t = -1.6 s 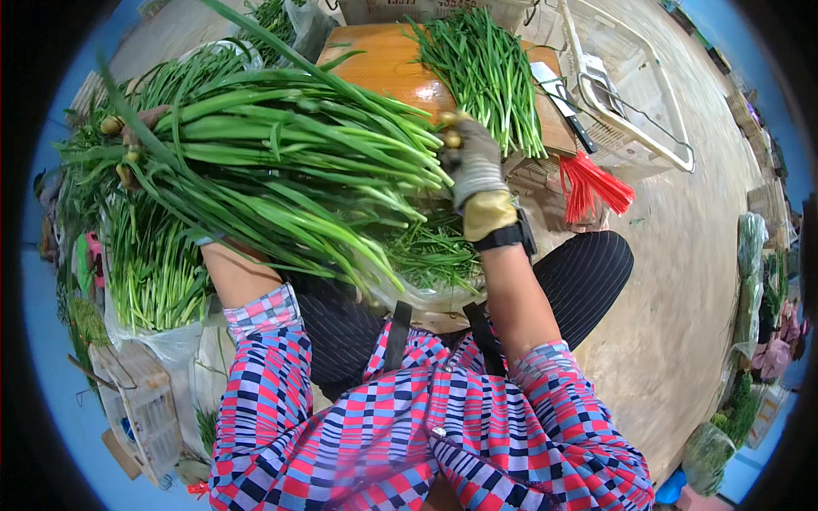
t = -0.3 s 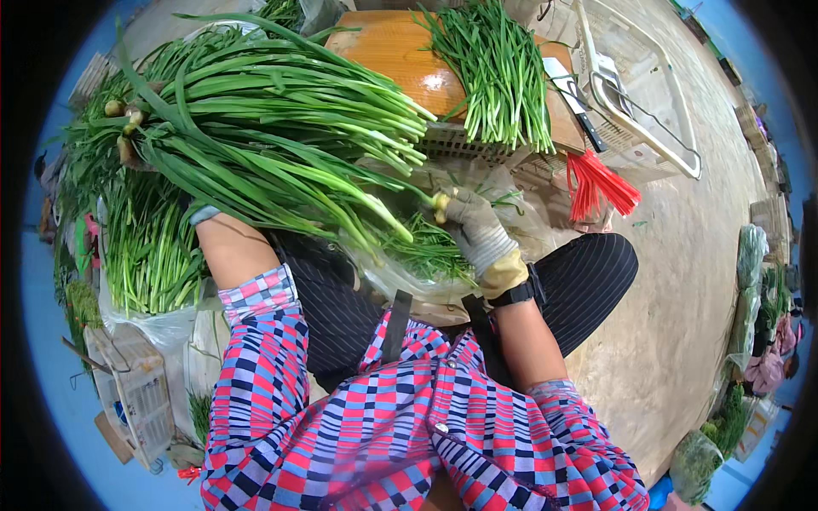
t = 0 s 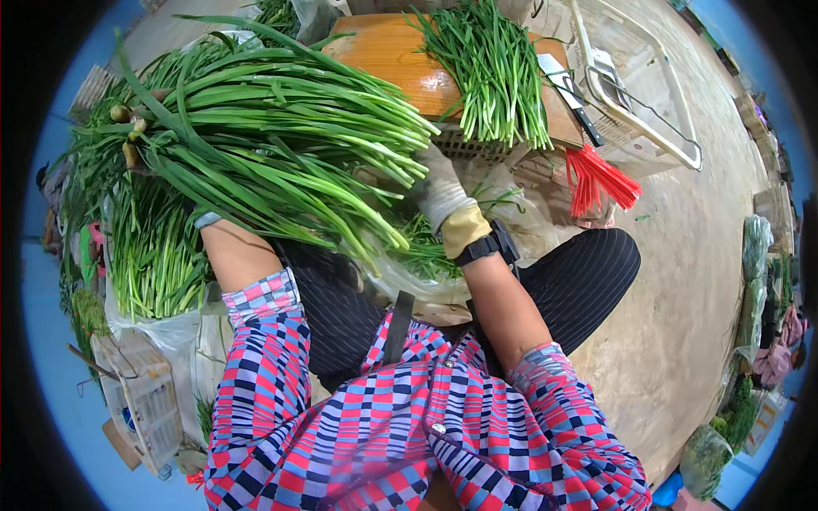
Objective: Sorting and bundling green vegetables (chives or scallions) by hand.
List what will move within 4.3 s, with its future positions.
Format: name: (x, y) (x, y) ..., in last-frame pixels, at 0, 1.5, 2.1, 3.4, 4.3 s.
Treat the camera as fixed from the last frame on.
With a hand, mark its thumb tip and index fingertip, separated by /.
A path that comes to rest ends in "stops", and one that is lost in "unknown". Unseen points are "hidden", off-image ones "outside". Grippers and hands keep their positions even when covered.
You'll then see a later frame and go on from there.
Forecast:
large bunch of green chives: (262, 133) (281, 99) (328, 62) (302, 64) (325, 67)
left hand: (124, 154)/(115, 118) (144, 66)/(161, 43) outside (179, 26)/(181, 12) outside
right hand: (404, 148)/(398, 137) (409, 219)/(406, 192) (438, 114)/(430, 71) (475, 191)/(482, 171) (406, 122)/(411, 101)

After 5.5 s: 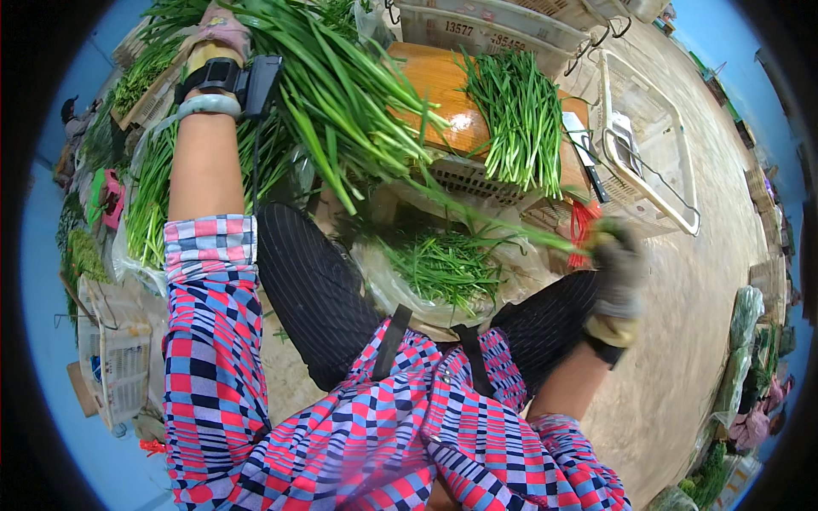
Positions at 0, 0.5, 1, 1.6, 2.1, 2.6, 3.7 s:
large bunch of green chives: (322, 77) (385, 84) (426, 140) (386, 121) (376, 117) (370, 91) (380, 78)
single chive stalk: (511, 227) outside (457, 68) hidden hidden hidden hidden
left hand: outside outside (429, 93)/(442, 81) (353, 56)/(373, 51) (327, 21)/(346, 22) outside outside
right hand: (604, 235)/(601, 227) (619, 28)/(618, 19) (473, 104)/(467, 93) (513, 214)/(524, 188) (570, 80)/(565, 85) (532, 155)/(537, 150) (461, 134)/(468, 127)

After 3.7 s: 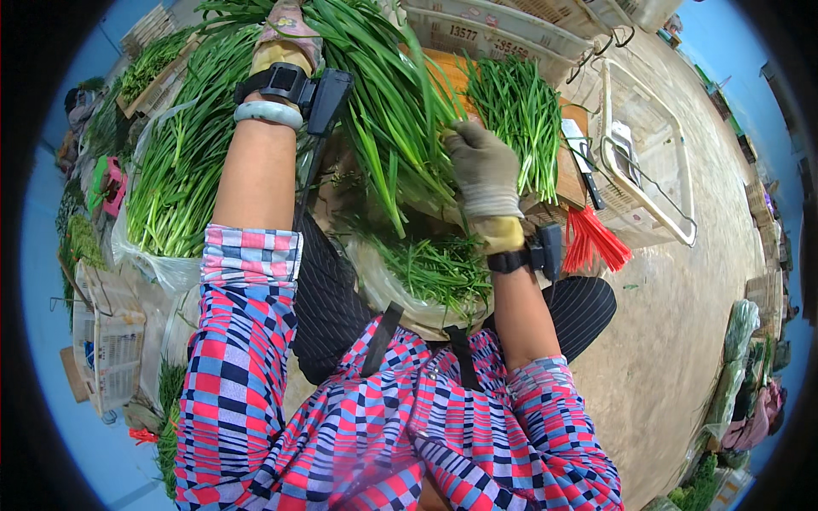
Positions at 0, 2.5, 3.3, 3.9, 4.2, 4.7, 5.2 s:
large bunch of green chives: (377, 83) (360, 93) (370, 84) (355, 86) (357, 94) (315, 120) (308, 136)
left hand: outside (262, 16)/(267, 4) (277, 2)/outside outside (239, 12)/outside (180, 89)/(192, 54) (180, 95)/(191, 67)
right hand: (454, 140)/(461, 133) (466, 230)/(473, 221) (396, 198)/(396, 193) (466, 150)/(452, 144) (450, 171)/(439, 163) (470, 224)/(487, 211) (443, 212)/(432, 224)

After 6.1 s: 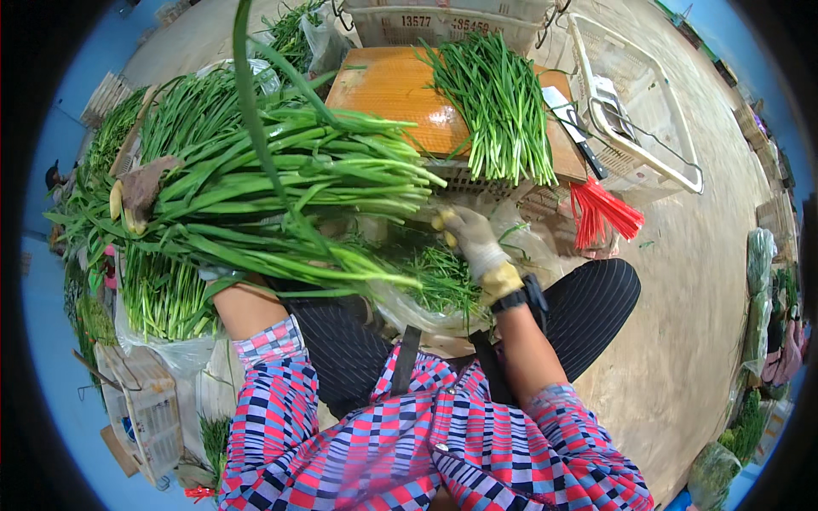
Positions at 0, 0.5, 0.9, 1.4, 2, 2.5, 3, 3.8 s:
large bunch of green chives: (275, 189) (285, 193) (269, 196) (266, 198) (263, 203) (262, 214) (258, 221) (232, 227)
left hand: (129, 211)/(117, 217) (147, 195)/(133, 199) (136, 197)/(126, 195) (136, 201)/(125, 197) (132, 207)/(123, 202) (122, 230)/(111, 228) (107, 245)/(97, 242) (102, 260)/(92, 259)
right hand: (443, 212)/(436, 223) (428, 184)/(437, 147) (401, 181)/(400, 165) (388, 271)/(383, 244) (373, 147)/(382, 121) (458, 234)/(464, 212) (433, 174)/(431, 168) (436, 295)/(430, 296)

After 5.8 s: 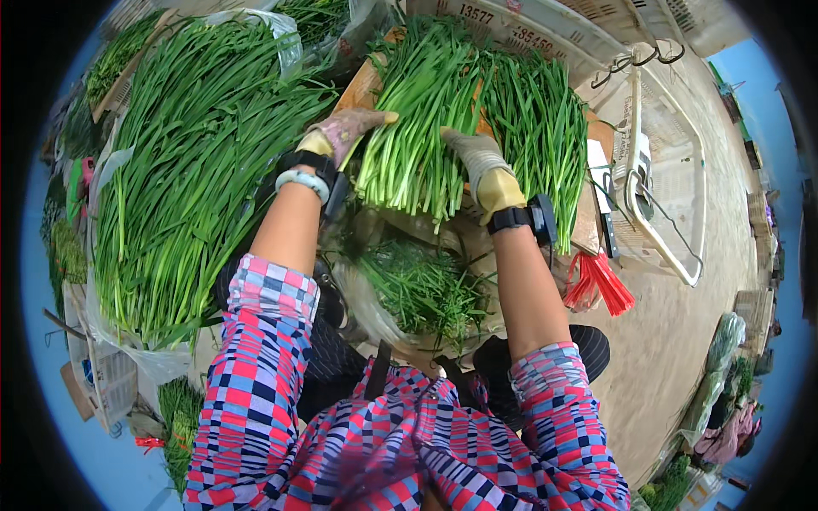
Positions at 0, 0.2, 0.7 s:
large bunch of green chives: (419, 118) (425, 114) (440, 45)
left hand: (365, 131)/(388, 113) (395, 121)/(408, 108) (437, 67)/(436, 26)
right hand: (445, 128)/(456, 140) (422, 112)/(435, 134) (435, 60)/(466, 38)

